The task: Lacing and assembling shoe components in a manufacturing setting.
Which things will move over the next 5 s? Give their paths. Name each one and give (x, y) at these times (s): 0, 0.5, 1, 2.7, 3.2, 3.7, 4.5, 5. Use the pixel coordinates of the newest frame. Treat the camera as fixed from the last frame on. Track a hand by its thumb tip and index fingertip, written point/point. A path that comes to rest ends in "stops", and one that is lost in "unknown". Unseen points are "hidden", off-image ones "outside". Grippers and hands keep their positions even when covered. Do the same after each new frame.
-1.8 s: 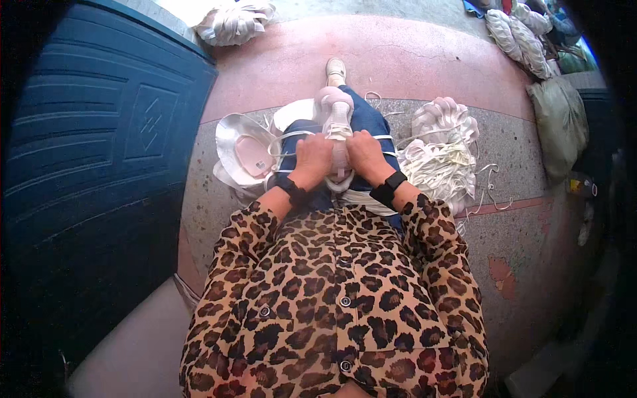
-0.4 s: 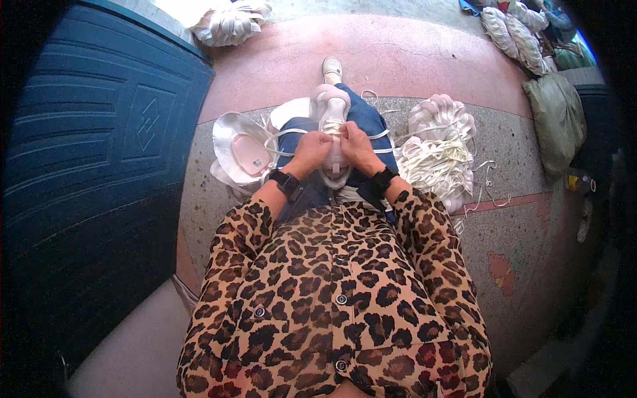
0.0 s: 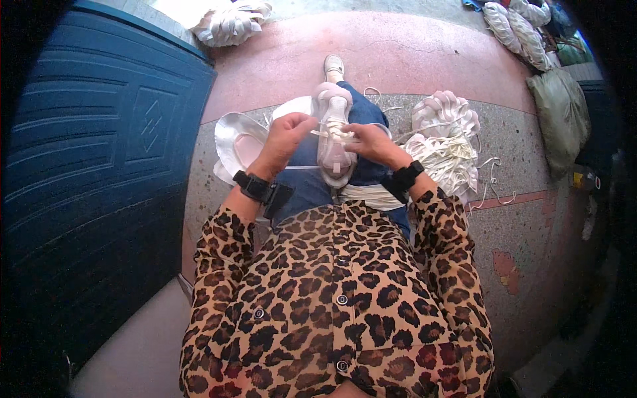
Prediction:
left hand: (317, 122)/(320, 127) (327, 147)/(325, 148) (330, 143)/(328, 145) (192, 128)/(191, 124) (286, 135)/(292, 136) (311, 148)/(312, 147) (320, 146)/(315, 145) (316, 156)/(316, 149)
right hand: (346, 146)/(345, 134) (359, 125)/(356, 128) (348, 128)/(345, 131) (501, 176)/(503, 172) (383, 156)/(379, 154) (358, 152)/(358, 148) (353, 148)/(358, 147) (356, 157)/(358, 150)

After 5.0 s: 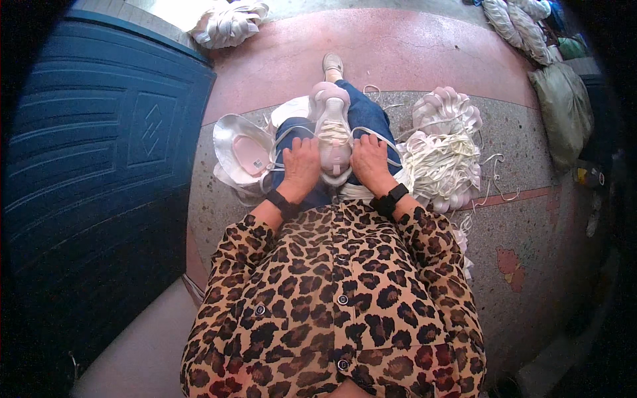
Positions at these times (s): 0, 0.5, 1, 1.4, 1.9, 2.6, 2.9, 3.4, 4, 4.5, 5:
white shoelace: (334, 134) (359, 132) (360, 132) (339, 138) (332, 132) (355, 144) (334, 135) stops
left hand: (316, 155)/(315, 148) (353, 127)/(353, 104) (350, 123)/(349, 117) (320, 136)/(324, 127) (315, 131)/(317, 123) (351, 147)/(357, 137) (259, 67)/(261, 74) (313, 148)/(316, 154) (309, 151)/(308, 155) (319, 154)/(320, 152) (317, 152)/(317, 147)
right hand: (355, 155)/(358, 149) (353, 156)/(350, 148) (392, 102)/(392, 102) (358, 122)/(358, 129) (323, 149)/(324, 149) (503, 125)/(493, 143) (488, 90)/(478, 93) (364, 151)/(364, 152) (354, 153)/(353, 150) (351, 152)/(358, 153) (354, 152)/(354, 148)

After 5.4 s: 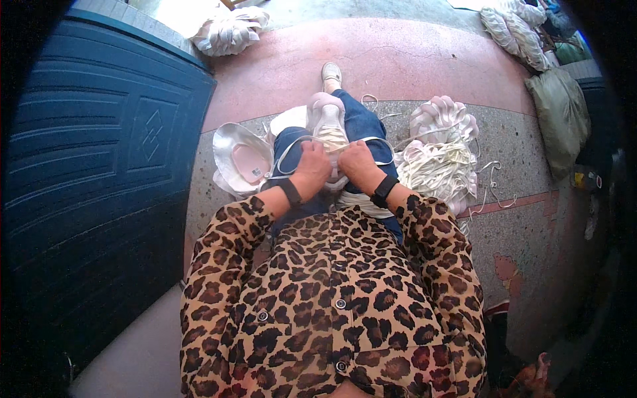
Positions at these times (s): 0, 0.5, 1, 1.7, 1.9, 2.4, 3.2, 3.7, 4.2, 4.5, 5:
white shoelace: (331, 142) (334, 140) (339, 136) (335, 143) (306, 142) hidden hidden hidden hidden hidden hidden
pink and white shoe upper: (244, 157) (244, 157) (244, 157) (240, 159) (215, 145) (262, 142) (332, 156) (334, 148) (329, 152) stops
white shoelace: hidden hidden hidden hidden hidden (281, 101) (298, 146) (298, 146) (315, 138) (330, 132) (345, 135)
pink and white shoe upper: hidden hidden hidden hidden hidden (212, 145) (236, 177) stops
left hand: (322, 167)/(319, 162) (330, 138)/(329, 140) (342, 109)/(343, 114) (218, 151)/(213, 156) (196, 133)/(191, 140) (249, 131)/(256, 133) (312, 161)/(305, 159) (317, 159)/(312, 157) (300, 152)/(302, 149) (307, 133)/(311, 131) (290, 115)/(297, 109)
right hand: (346, 166)/(348, 167) (343, 138)/(343, 137) (347, 114)/(345, 109) (373, 140)/(371, 135) (311, 148)/(312, 143) (318, 128)/(314, 120) (356, 171)/(364, 164) (355, 167)/(361, 161) (340, 140)/(335, 132) (351, 128)/(347, 124) (517, 162)/(511, 159)

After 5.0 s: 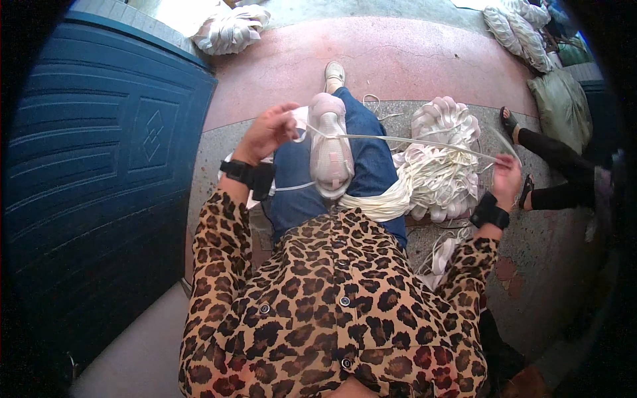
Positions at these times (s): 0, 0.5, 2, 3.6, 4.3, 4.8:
white shoelace: (343, 136) (343, 140) (341, 136) (338, 132) (347, 126) (354, 126)
left hand: (289, 118)/(296, 111) (227, 104)/(235, 103) (247, 142)/(251, 144) (320, 138)/(325, 132) (336, 148)/(335, 148) (315, 153)/(322, 150)
right hand: (515, 162)/(510, 159) (544, 231)/(541, 230) (552, 182)/(552, 171) (350, 136)/(351, 132) (343, 147)/(347, 146) (356, 179)/(354, 178)

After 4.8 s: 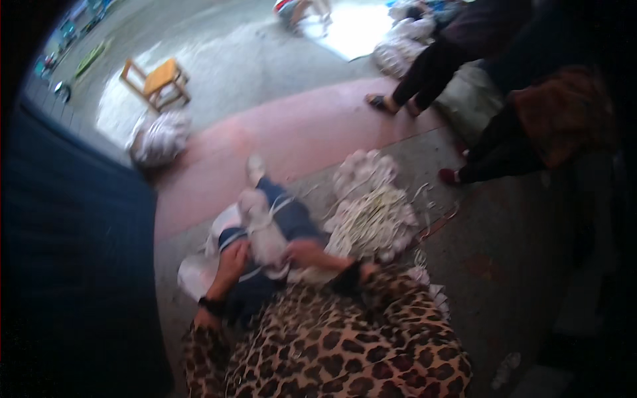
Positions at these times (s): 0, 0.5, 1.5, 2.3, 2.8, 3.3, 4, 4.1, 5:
white shoelace: (270, 214) (260, 231) (250, 222) (290, 233) (295, 233) (277, 226) (266, 234) (266, 233) (294, 233)
left hand: (245, 248)/(250, 244) (247, 243)/(250, 248) (245, 234)/(244, 235) (247, 239)/(244, 239) (268, 255)/(269, 247) (277, 228)/(276, 229) (268, 242)/(269, 243) (265, 241)/(265, 240) (243, 228)/(242, 224)
right hand: (287, 258)/(286, 257) (307, 210)/(306, 210) (254, 225)/(260, 223) (253, 240)/(255, 242) (283, 258)/(283, 258) (289, 223)/(282, 229) (274, 238)/(268, 240) (275, 238)/(269, 240) (427, 95)/(385, 74)

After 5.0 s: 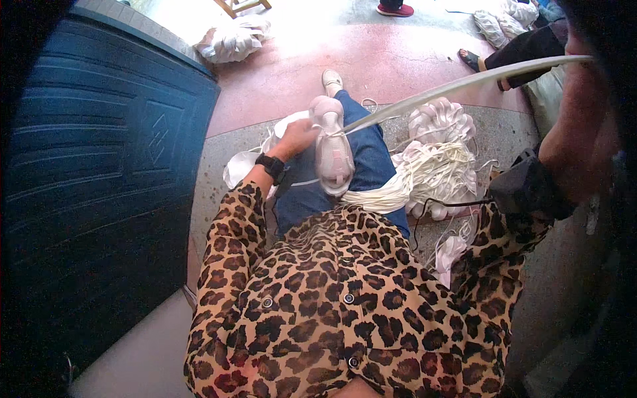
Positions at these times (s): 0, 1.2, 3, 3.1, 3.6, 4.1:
white shoelace: (383, 114) (394, 104) (393, 118) (393, 143) (354, 162) (355, 165)
left hand: (313, 130)/(312, 126) (340, 127)/(347, 119) (359, 147)/(364, 147) (350, 176)/(353, 172) (342, 171)/(350, 164) (338, 150)/(334, 149)
right hand: (559, 25)/outside outside unknown

